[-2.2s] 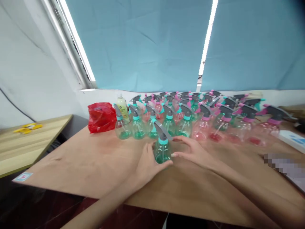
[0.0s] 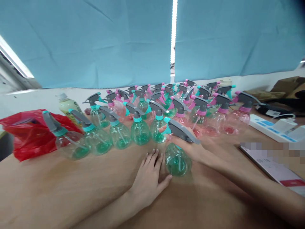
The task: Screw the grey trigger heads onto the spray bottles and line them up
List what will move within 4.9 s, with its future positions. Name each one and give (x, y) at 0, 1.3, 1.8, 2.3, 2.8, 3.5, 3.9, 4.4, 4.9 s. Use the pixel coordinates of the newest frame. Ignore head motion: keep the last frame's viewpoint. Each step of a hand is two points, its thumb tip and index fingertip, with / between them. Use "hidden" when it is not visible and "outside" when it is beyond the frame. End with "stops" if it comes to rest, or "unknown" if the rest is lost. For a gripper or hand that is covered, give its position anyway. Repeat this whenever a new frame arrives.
right hand: (167, 136)/(164, 132) (166, 137)/(166, 136) (166, 135)/(169, 136) (165, 136)/(174, 139) (166, 137)/(164, 133) (167, 137)/(163, 132) (167, 137)/(162, 132) (167, 135)/(170, 136) (166, 134)/(172, 138)

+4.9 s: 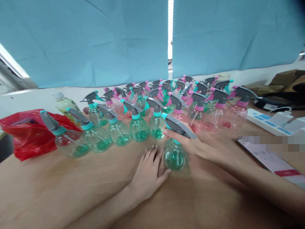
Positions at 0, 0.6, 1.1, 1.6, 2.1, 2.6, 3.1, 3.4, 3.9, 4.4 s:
right hand: (163, 130)/(169, 133) (164, 133)/(163, 130) (165, 133)/(172, 138) (164, 133)/(162, 127) (164, 132)/(163, 131) (164, 129)/(169, 134) (164, 130)/(167, 133) (164, 133)/(160, 129) (164, 134)/(159, 122) (165, 134)/(160, 128)

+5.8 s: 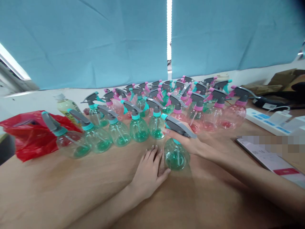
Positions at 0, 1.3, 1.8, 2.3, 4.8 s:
green spray bottle with grey trigger head: (176, 149) (176, 150) (167, 153) (130, 164) (44, 149)
green spray bottle with grey trigger head: (71, 142) (71, 142) (71, 142) (71, 142) (66, 184)
left hand: (169, 170)/(163, 153) (171, 175)/(164, 153) (171, 173)/(159, 146) (142, 180)/(126, 155) (72, 200)/(60, 175)
right hand: (163, 129)/(172, 134) (165, 133)/(165, 129) (156, 135)/(155, 133) (110, 149)/(113, 143) (44, 175)/(52, 158)

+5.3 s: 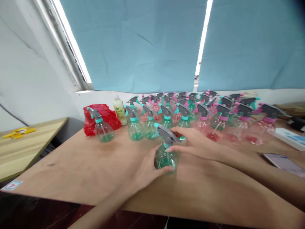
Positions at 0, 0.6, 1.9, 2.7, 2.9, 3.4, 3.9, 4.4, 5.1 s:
green spray bottle with grey trigger head: (166, 155) (194, 151) (206, 141) (205, 142) (204, 143) (204, 144) (204, 144) (205, 143) (207, 143)
left hand: (172, 168)/(165, 145) (201, 165)/(192, 143) (201, 167)/(190, 147) stops
right hand: (168, 149)/(167, 138) (188, 136)/(184, 128) (200, 125)/(198, 126) (198, 125)/(199, 126) (198, 127)/(195, 124) (197, 128)/(193, 123) (197, 128)/(195, 124) (198, 126)/(200, 128) (202, 124)/(212, 131)

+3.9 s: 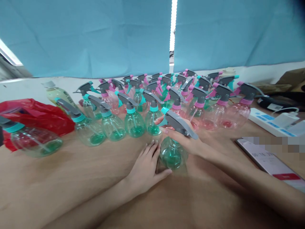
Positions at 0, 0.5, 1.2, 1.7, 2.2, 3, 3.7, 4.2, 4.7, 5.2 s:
right hand: (162, 130)/(158, 125) (162, 128)/(166, 130) (166, 126)/(179, 134) (164, 131)/(161, 125) (164, 130)/(161, 125) (167, 130)/(166, 131) (169, 129)/(174, 134) (168, 131)/(160, 127) (170, 132)/(157, 123) (169, 132)/(158, 123)

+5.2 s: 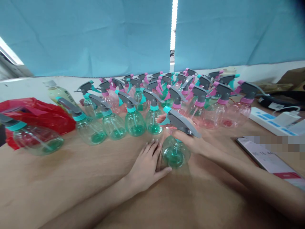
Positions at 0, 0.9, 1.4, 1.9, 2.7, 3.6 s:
right hand: (170, 131)/(158, 121) (168, 129)/(164, 128) (171, 129)/(173, 132) (170, 130)/(164, 128) (169, 132)/(160, 123) unknown

